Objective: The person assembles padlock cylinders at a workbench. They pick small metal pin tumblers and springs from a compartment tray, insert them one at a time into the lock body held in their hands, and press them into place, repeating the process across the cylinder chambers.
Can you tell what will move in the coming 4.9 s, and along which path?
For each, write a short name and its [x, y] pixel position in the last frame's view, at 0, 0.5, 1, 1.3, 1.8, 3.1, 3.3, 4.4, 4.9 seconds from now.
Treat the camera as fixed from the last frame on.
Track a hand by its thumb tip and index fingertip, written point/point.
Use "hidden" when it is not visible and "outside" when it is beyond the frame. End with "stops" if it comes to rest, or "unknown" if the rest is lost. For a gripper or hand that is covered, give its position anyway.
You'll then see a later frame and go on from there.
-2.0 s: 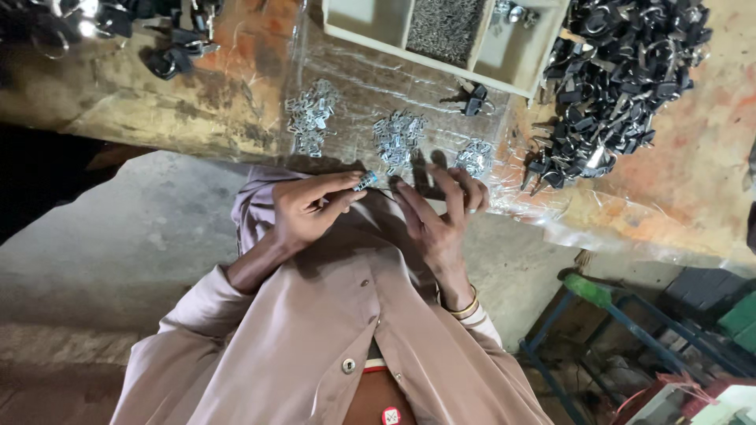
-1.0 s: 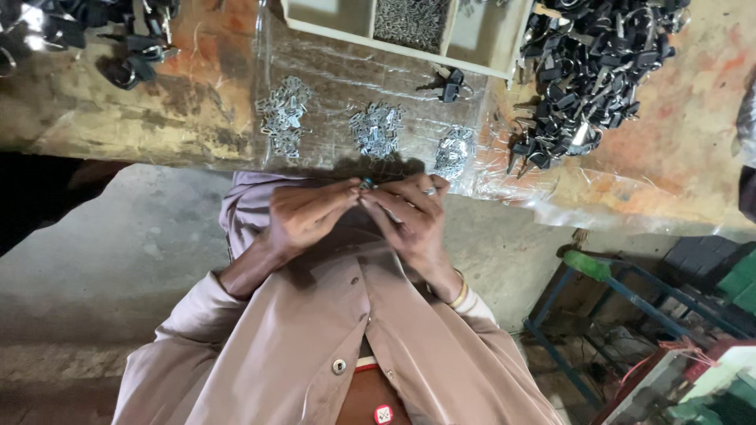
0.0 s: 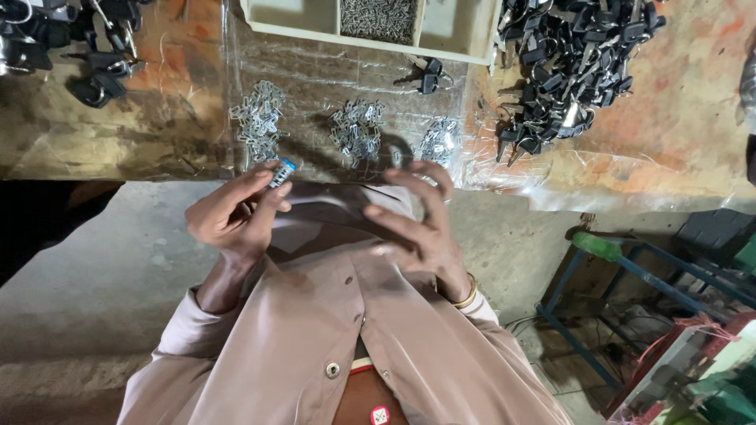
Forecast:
blue-capped metal lock cylinder: [281, 174] [333, 177] [335, 175] [344, 182] [334, 177] [338, 190] [334, 194] [340, 203] [336, 193]
black-headed keys on a ring: [428, 76] [428, 76] [428, 76] [428, 76] [428, 76] [428, 76] hidden hidden [382, 180]
left hand: [281, 185]/[268, 173] [323, 191]/[318, 175] [325, 189]/[320, 171] [330, 196]/[332, 187] [328, 191]/[320, 173] [336, 205]/[338, 194] [334, 202]/[329, 186] [337, 203]/[335, 192] [332, 197]/[329, 185]
right hand: [370, 243]/[376, 202] [395, 201]/[394, 193] [345, 192]/[353, 176] [348, 198]/[360, 189] [392, 190]/[393, 186] [348, 204]/[351, 185] [395, 123]/[401, 99] [359, 211]/[354, 198] [382, 192]/[384, 176]

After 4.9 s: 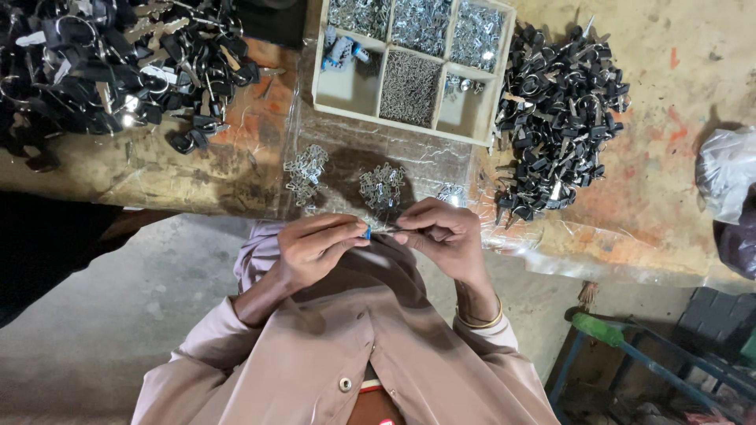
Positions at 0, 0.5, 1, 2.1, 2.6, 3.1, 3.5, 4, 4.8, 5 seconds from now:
blue-capped metal lock cylinder: hidden hidden hidden [380, 40] [394, 55] [402, 76] [402, 75] [402, 78] stops
black-headed keys on a ring: hidden hidden hidden [528, 172] [484, 163] [446, 148] [437, 139] stops
left hand: [359, 238]/[360, 226] [355, 234]/[339, 211] [336, 207]/[331, 190] [386, 48]/[392, 32] [399, 71]/[409, 57] [398, 86]/[404, 65] [395, 85]/[399, 60] [398, 89]/[399, 64] stops
right hand: [401, 238]/[403, 224] [404, 213]/[394, 202] outside [517, 163]/[526, 159] [496, 155]/[501, 166] [449, 149]/[455, 137] [418, 94]/[424, 84] [426, 78]/[426, 74] [428, 83]/[429, 74] [429, 82]/[437, 78]

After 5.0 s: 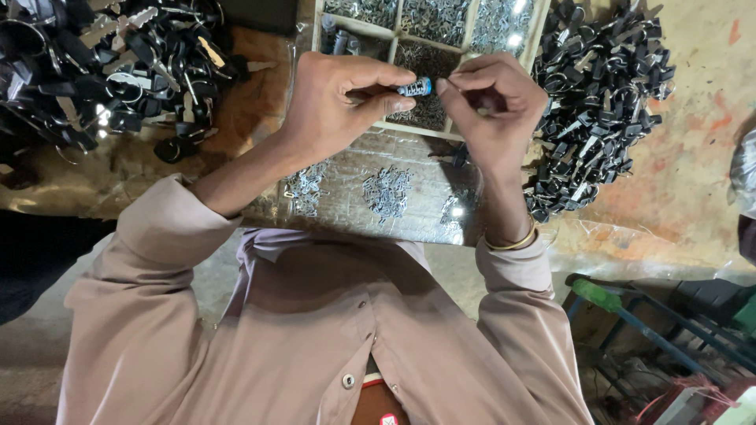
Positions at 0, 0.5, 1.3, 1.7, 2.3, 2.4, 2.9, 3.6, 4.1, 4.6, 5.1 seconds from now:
right hand: [446, 83]/[456, 80] [424, 93]/[416, 83] [438, 80]/[450, 79] [422, 92]/[417, 82] [433, 89]/[433, 78] [428, 91]/[427, 80] [423, 88]/[423, 79] [417, 89]/[417, 78] [430, 90]/[437, 82] [431, 84]/[433, 75] [434, 80]/[427, 63]

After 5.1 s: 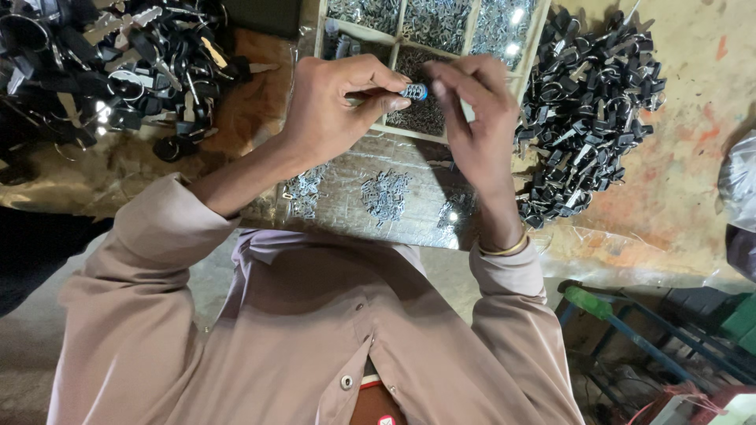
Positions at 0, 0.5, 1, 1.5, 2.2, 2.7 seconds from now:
right hand: [434, 86]/[427, 69] [436, 85]/[442, 78] [427, 91]/[430, 85] [422, 95]/[426, 84] [437, 95]/[440, 88] [432, 100]/[435, 87]

